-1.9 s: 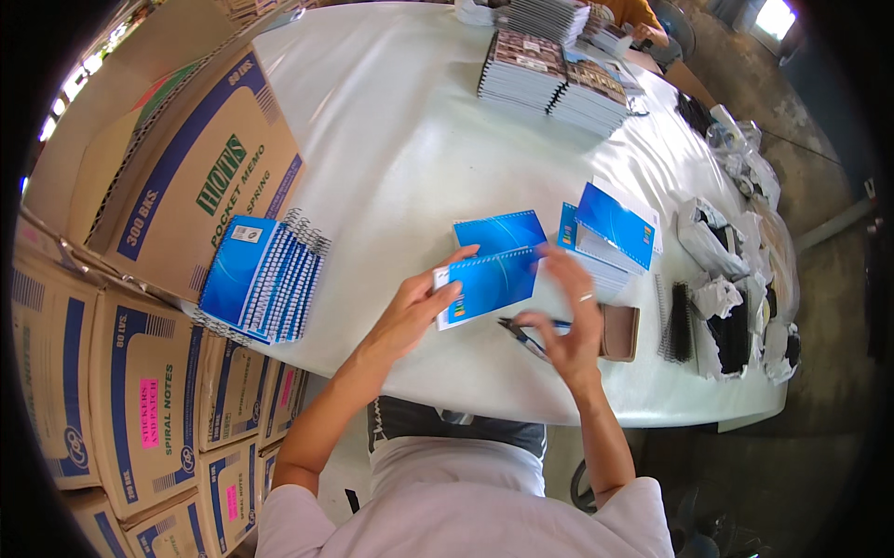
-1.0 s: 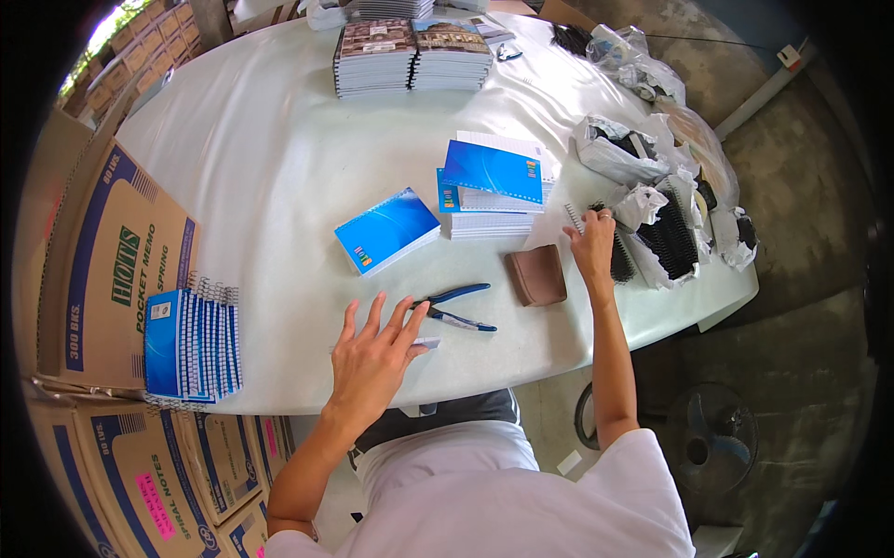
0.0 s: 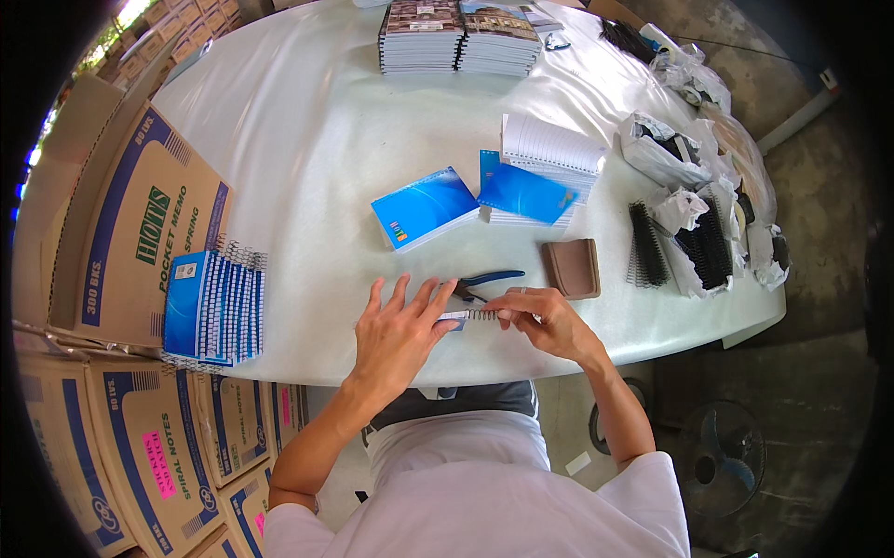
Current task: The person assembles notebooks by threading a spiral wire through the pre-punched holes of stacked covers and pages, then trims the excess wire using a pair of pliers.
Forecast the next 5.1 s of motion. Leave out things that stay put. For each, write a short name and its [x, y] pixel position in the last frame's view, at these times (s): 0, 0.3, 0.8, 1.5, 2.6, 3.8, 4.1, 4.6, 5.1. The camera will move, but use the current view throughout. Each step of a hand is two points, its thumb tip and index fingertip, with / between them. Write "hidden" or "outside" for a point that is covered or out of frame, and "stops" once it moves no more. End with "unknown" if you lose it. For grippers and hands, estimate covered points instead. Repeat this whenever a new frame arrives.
blue pocket notebook: [426, 322] [425, 320] [424, 320] [418, 332] [424, 303] [427, 286] [428, 288] [428, 293] [435, 298]
black spiral wire: [492, 315] [489, 308] [485, 313] [498, 360] [493, 302] [465, 288] [462, 288] [448, 289] [444, 295]
brown leather wallet: [571, 268] [571, 268] [571, 268] [570, 269] [465, 279] [435, 265] [434, 269] [422, 263] [388, 269]
left hand: [451, 325]/[452, 278] [453, 324]/[451, 277] [454, 323]/[452, 278] [459, 365]/[476, 326] [442, 316]/[433, 228] [420, 292]/[365, 211] [418, 294]/[366, 224] [418, 297]/[351, 227] [409, 294]/[348, 232]
right hand: [498, 324]/[487, 311] [494, 317]/[487, 302] [492, 320]/[486, 306] [579, 302]/[565, 273] [491, 294]/[477, 283] [469, 263]/[453, 262] [443, 274]/[450, 271] [441, 271]/[434, 269] [408, 284]/[407, 270]

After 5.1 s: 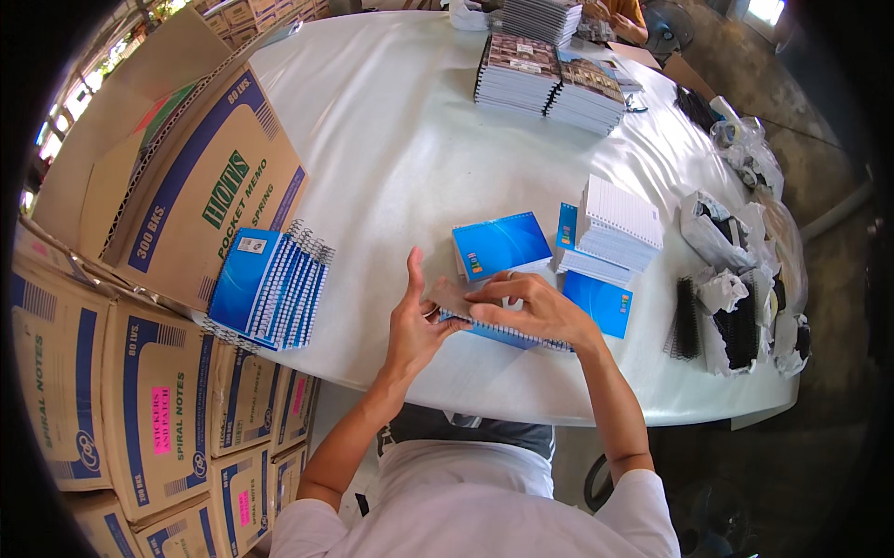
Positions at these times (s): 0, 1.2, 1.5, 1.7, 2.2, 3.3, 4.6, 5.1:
blue pocket notebook: [489, 332] [450, 314] [438, 312] [396, 296] [250, 278] [239, 276] stops
black spiral wire: [506, 332] [458, 317] [453, 317] [412, 309] [268, 283] stops
blue-handled pliers: hidden [479, 369] [464, 378] [482, 359] [524, 339] stops
brown leather wallet: [461, 297] [651, 335] stops
loose blue notebook cover: [596, 303] [596, 303] [596, 303] [596, 303] [593, 304] [609, 316] [566, 393] [566, 393]
left hand: [467, 323]/[422, 251] [430, 352]/[443, 306] [417, 348]/[443, 305] [368, 342]/[396, 295] [273, 319]/[245, 258] [476, 269]/[479, 226] [411, 289]/[403, 240] [489, 455]/[526, 454]
right hand: [478, 316]/[474, 301] [475, 392]/[470, 359] [467, 393]/[457, 375] [487, 368]/[474, 347] [616, 305]/[634, 296] [627, 313]/[633, 291] [485, 280]/[470, 277] [482, 280]/[467, 275]

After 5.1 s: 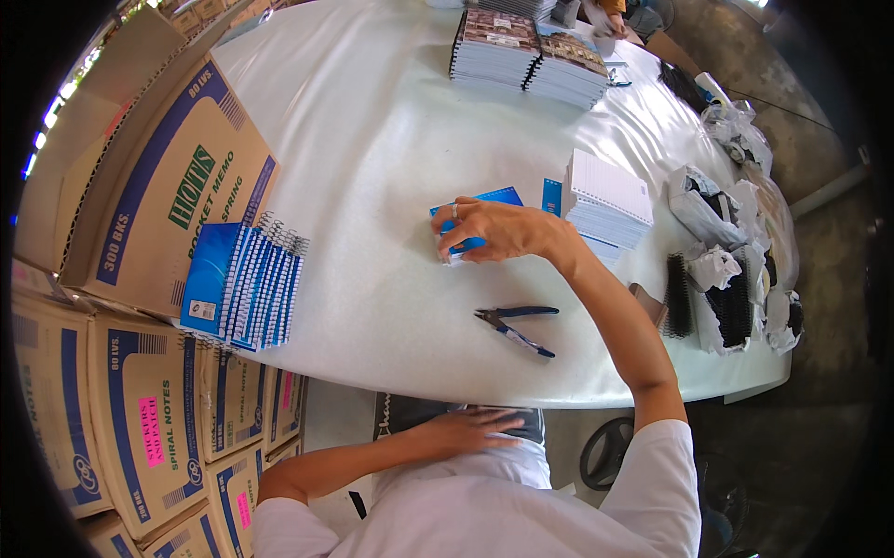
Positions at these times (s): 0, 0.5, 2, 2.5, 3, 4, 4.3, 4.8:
loose blue notebook cover: [558, 377] [558, 377] [558, 377] [615, 195] [636, 203] [646, 186] [646, 186] [645, 204]
stack of punched pages: [608, 198] [608, 198] [608, 198] [594, 211] [605, 218] stops
left hand: [482, 441]/[520, 439] [496, 405]/[524, 397] [580, 166]/[563, 143] [564, 155]/[568, 178] [593, 190]/[576, 171] [455, 260]/[468, 216] [472, 258]/[482, 211] [599, 236]/[624, 233]
right hand: [465, 262]/[449, 257] [460, 261]/[441, 258] [669, 202]/[661, 179] [643, 194]/[615, 197] [653, 213]/[633, 205] [668, 226]/[662, 211] [721, 209]/[729, 208] [733, 218]/[738, 215]

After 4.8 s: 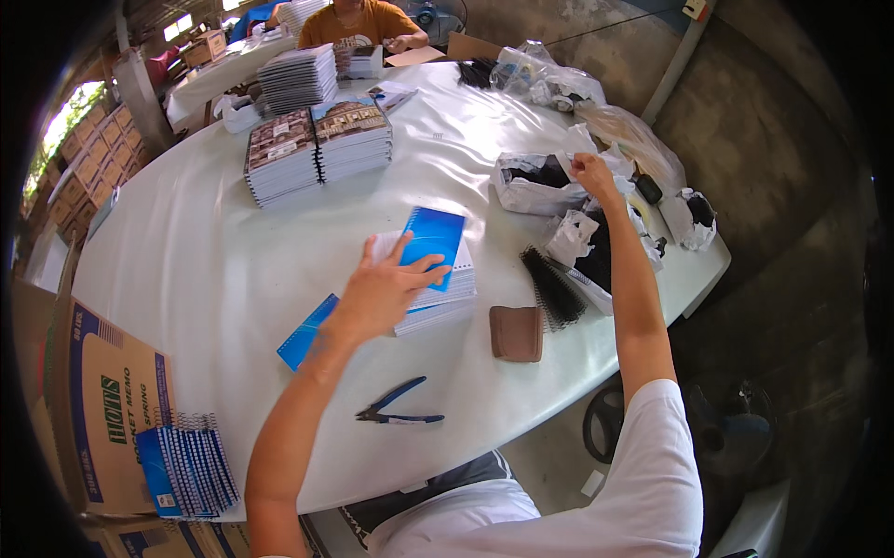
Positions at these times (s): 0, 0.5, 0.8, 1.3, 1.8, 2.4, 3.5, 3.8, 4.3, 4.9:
blue-handled pliers: [397, 407] [397, 407] [397, 407] [397, 407] [397, 407] [397, 407] [417, 381] [428, 373] stops
loose blue notebook cover: [430, 247] [414, 252] [408, 256] stops
roll of tape: hidden [455, 159] [413, 243] stops
blue pocket notebook: [316, 332] [316, 332] [316, 332] [316, 332] [306, 348] [304, 349] [337, 442] [350, 447] stops
left hand: [420, 293]/[444, 274] [385, 302]/[409, 276] [321, 341]/[312, 300] [297, 397]/[267, 353] [287, 424]/[262, 389] [286, 428]/[265, 394] [333, 453]/[333, 418] [341, 452]/[291, 409] [384, 441]/[371, 402] [384, 443]/[368, 401]
right hand: [570, 171]/[574, 164] [490, 187]/[472, 183] [441, 268]/[421, 253] [326, 385]/[300, 386] [326, 379]/[309, 383] [327, 378]/[308, 384] [424, 406]/[411, 364] [383, 435]/[378, 420] [516, 279]/[527, 276] [525, 263]/[534, 259]

